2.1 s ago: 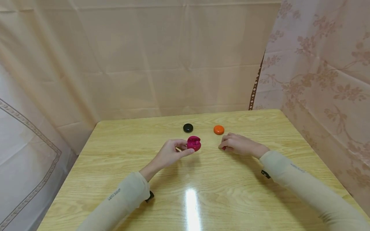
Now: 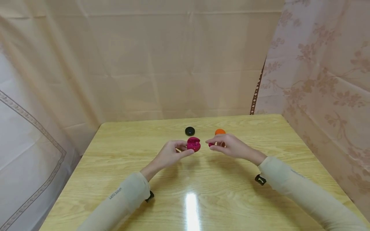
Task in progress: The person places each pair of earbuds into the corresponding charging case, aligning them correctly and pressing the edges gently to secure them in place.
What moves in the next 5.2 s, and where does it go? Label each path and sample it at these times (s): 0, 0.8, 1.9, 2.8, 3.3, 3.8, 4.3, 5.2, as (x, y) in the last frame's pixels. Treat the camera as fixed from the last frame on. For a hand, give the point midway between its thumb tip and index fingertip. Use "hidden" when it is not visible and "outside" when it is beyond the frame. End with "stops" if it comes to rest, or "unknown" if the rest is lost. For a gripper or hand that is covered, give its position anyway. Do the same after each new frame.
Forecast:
magenta earbud: (211, 145) (209, 141) (201, 139) hidden hidden hidden hidden hidden
left hand: (194, 151) (195, 151) (197, 150) (195, 141) (195, 142) (197, 142) (198, 144) (198, 146)
right hand: (208, 146) (208, 142) (201, 141) (198, 135) (197, 136) (197, 138) (197, 137) (196, 141)

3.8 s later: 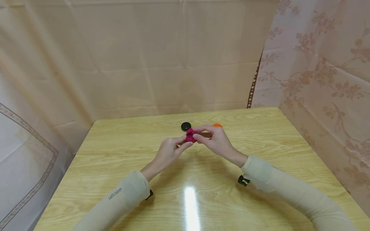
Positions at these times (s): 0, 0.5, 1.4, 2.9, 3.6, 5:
magenta earbud charging case: (191, 135) (191, 136) (191, 137) (193, 135) (196, 139) (199, 133)
left hand: (193, 139) (194, 141) (194, 142) (194, 141) (197, 144) (198, 132)
right hand: (193, 134) (193, 134) (192, 138) (199, 131) (198, 135) (202, 132)

